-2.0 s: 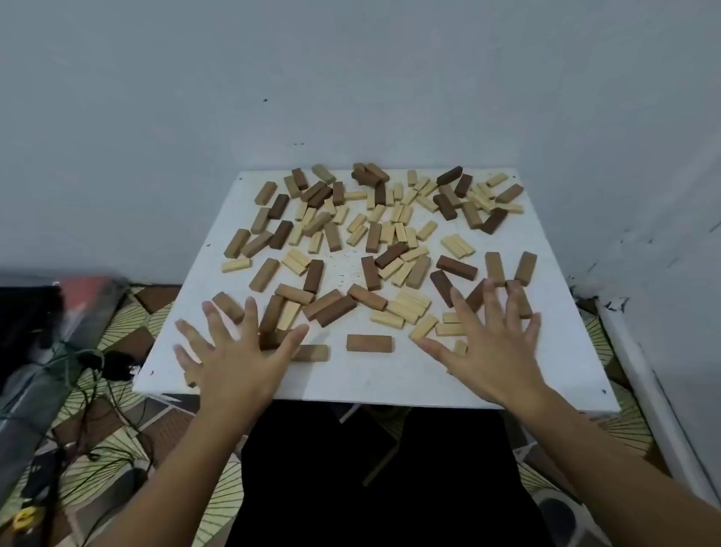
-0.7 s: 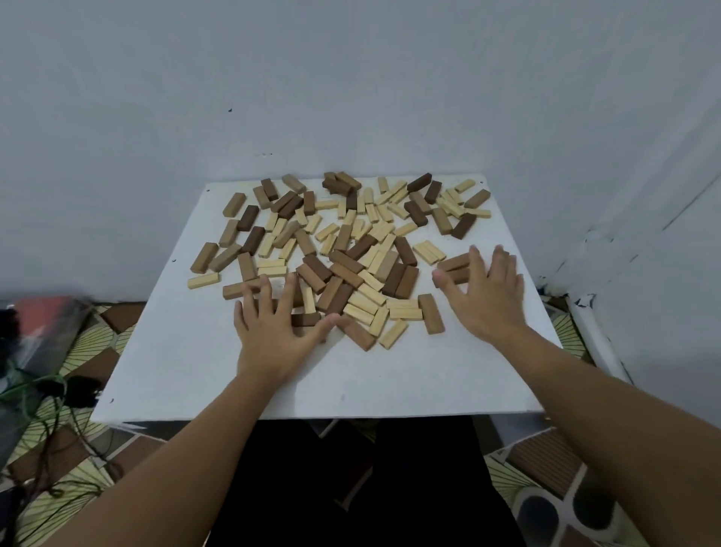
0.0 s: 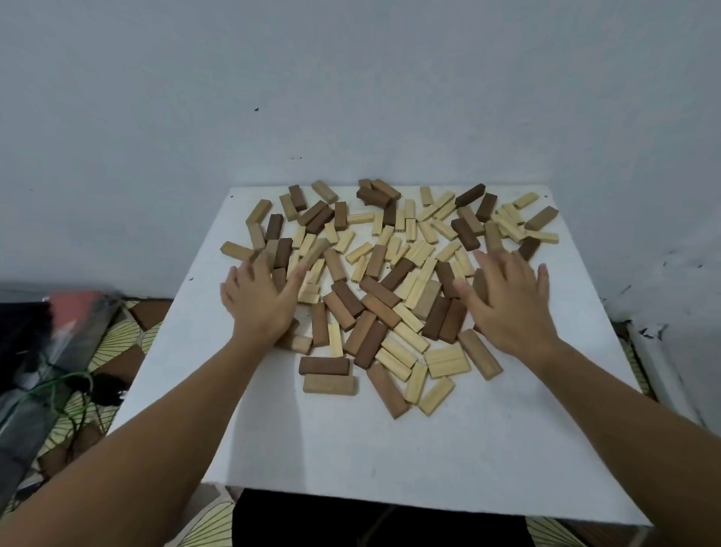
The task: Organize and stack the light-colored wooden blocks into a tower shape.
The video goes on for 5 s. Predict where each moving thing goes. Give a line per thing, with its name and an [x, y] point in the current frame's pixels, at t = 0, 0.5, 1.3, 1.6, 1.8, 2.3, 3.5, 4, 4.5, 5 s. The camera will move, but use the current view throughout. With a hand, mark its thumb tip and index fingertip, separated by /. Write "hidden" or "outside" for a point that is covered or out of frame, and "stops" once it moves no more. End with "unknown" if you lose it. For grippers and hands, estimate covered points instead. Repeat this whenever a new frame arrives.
pile of light and dark wooden blocks: [385, 280] [387, 283] [383, 286] [386, 277] [392, 266] [391, 261] [393, 263] [392, 254] [384, 240] [391, 239]
left hand: [299, 262]/[264, 254] [328, 236]/[298, 233] [339, 215]/[310, 202] [334, 205]/[309, 186] [368, 296]/[353, 233] [387, 376]/[389, 313] [389, 386]/[392, 328] [396, 344]/[402, 313] [382, 293]/[380, 282] [375, 317]/[360, 254]
right hand: [464, 278]/[478, 253] [458, 246]/[477, 226] [447, 214]/[469, 199] [464, 201]/[475, 188] [436, 273]/[434, 239] [413, 372]/[409, 308] [420, 361]/[416, 332] [414, 354]/[410, 304] [410, 329]/[414, 291] [410, 321]/[408, 279]

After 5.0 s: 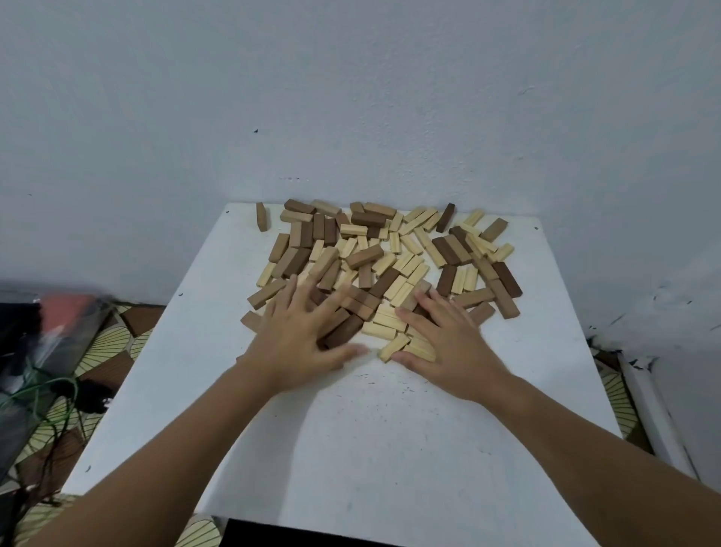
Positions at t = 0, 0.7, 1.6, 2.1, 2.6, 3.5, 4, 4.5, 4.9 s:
left hand: [360, 346]/[350, 282] [342, 279]/[341, 261] [363, 303]/[351, 276] [339, 324]/[326, 269] [328, 342]/[324, 308] [369, 238]/[361, 213] [330, 315]/[315, 290] [330, 291]/[324, 261] [355, 303]/[320, 281]
right hand: [396, 351]/[397, 307] [396, 323]/[398, 289] [395, 323]/[401, 286] [394, 323]/[396, 289] [394, 323]/[393, 296] [394, 324]/[392, 296] [396, 325]/[393, 304] stops

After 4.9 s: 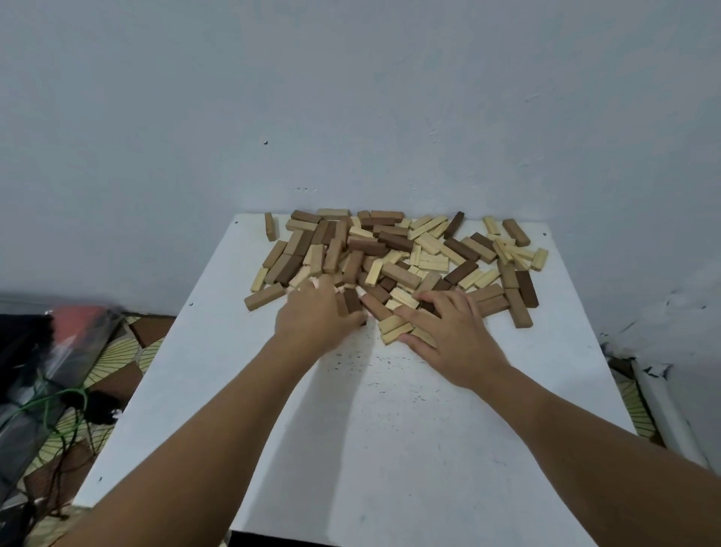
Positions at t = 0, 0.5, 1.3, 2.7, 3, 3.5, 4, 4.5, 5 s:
left hand: [365, 311]/[330, 289] [361, 319]/[330, 306] [377, 296]/[350, 277] [313, 309]/[281, 282] [316, 313]/[290, 289] [360, 333]/[361, 304] [445, 325]/[447, 307] [434, 307]/[418, 273] [372, 329]/[375, 309]
right hand: [404, 333]/[402, 310] [395, 331]/[391, 319] [419, 295]/[435, 267] [412, 343]/[412, 326] [415, 326]/[407, 303] [457, 320]/[467, 301] [481, 326]/[476, 303] [487, 314]/[508, 281] [457, 323]/[449, 299]

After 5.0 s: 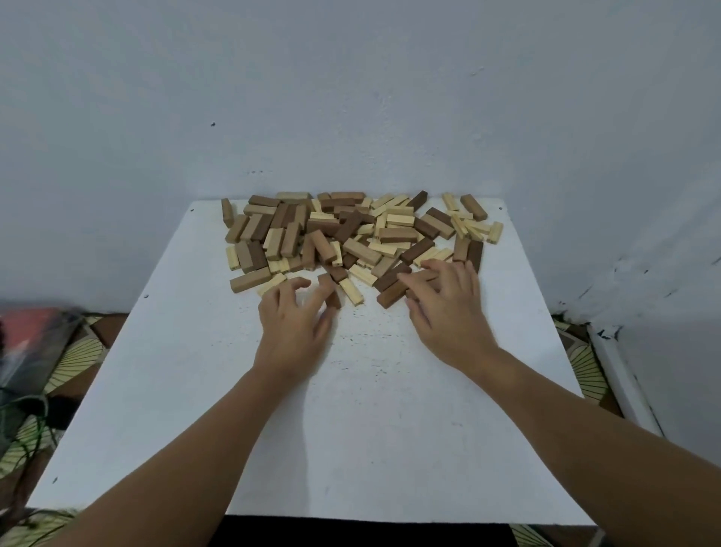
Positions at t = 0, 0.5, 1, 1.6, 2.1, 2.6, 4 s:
set of three light wooden blocks: hidden hidden hidden [333, 346] [332, 409] [332, 409] [180, 394]
left hand: [332, 309]/[334, 289] [309, 302]/[313, 271] [278, 315]/[265, 283] [317, 360]/[319, 351] [324, 441]/[315, 379] [329, 434]/[330, 380] [172, 415]/[179, 372]
right hand: [414, 297]/[406, 275] [386, 292]/[377, 276] [352, 328]/[346, 306] [338, 359]/[338, 346] [345, 425]/[351, 358] [339, 430]/[345, 377] [177, 412]/[190, 366]

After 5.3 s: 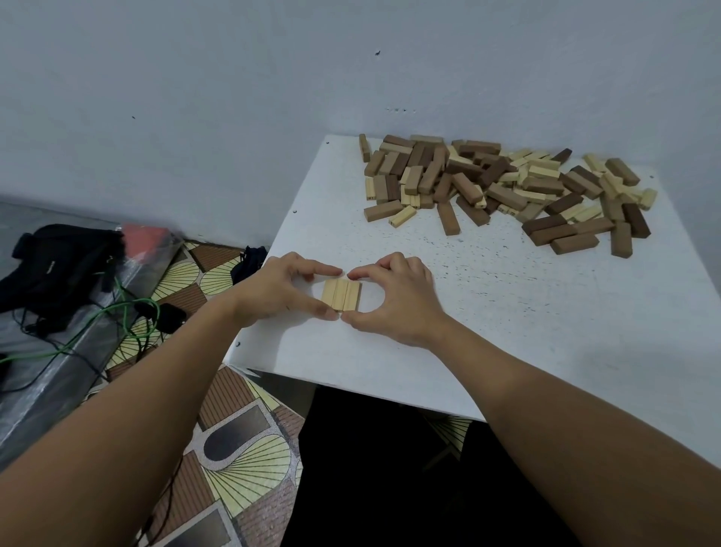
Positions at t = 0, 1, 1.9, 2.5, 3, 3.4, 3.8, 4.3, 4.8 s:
set of three light wooden blocks: hidden hidden [439, 235] [498, 313] [490, 318] [493, 321] [494, 326] [499, 334] [497, 340]
left hand: [337, 316]/[343, 273] [404, 210]/[406, 200] [435, 245]/[422, 246] [498, 307]/[481, 314] [476, 299]/[459, 318] [486, 300]/[448, 320] [482, 302]/[467, 321] [504, 368]/[489, 313] [503, 368]/[484, 298]
right hand: [342, 312]/[351, 270] [434, 221]/[424, 191] [468, 257]/[464, 249] [523, 340]/[520, 327] [515, 340]/[515, 316] [514, 341]/[513, 317] [513, 342]/[517, 306] [510, 355]/[516, 300] [524, 339]/[517, 307]

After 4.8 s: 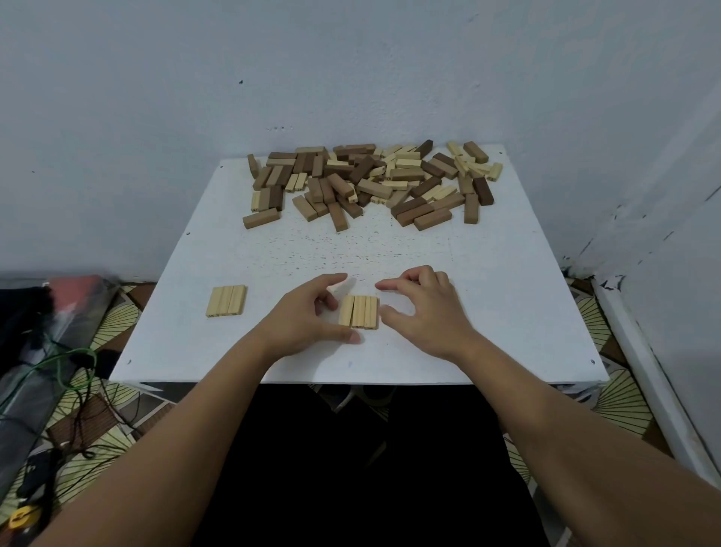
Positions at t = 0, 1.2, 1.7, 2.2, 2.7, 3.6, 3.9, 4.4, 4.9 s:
set of three light wooden blocks: [359, 311] [358, 310] [358, 311] [357, 311] [357, 311] [357, 312] [358, 313] [253, 285] [215, 295]
left hand: [362, 334]/[348, 278] [314, 273]/[332, 258] [317, 278]/[336, 265] [318, 281]/[335, 266] [341, 308]/[332, 264] [344, 333]/[346, 295] [347, 332]/[349, 296] [245, 306]/[248, 267] [207, 314]/[214, 282]
right hand: [376, 306]/[378, 280] [393, 269]/[389, 254] [382, 273]/[381, 257] [378, 278]/[379, 259] [377, 299]/[372, 262] [371, 329]/[367, 294] [371, 330]/[366, 295] [270, 304]/[269, 269] [230, 311]/[233, 280]

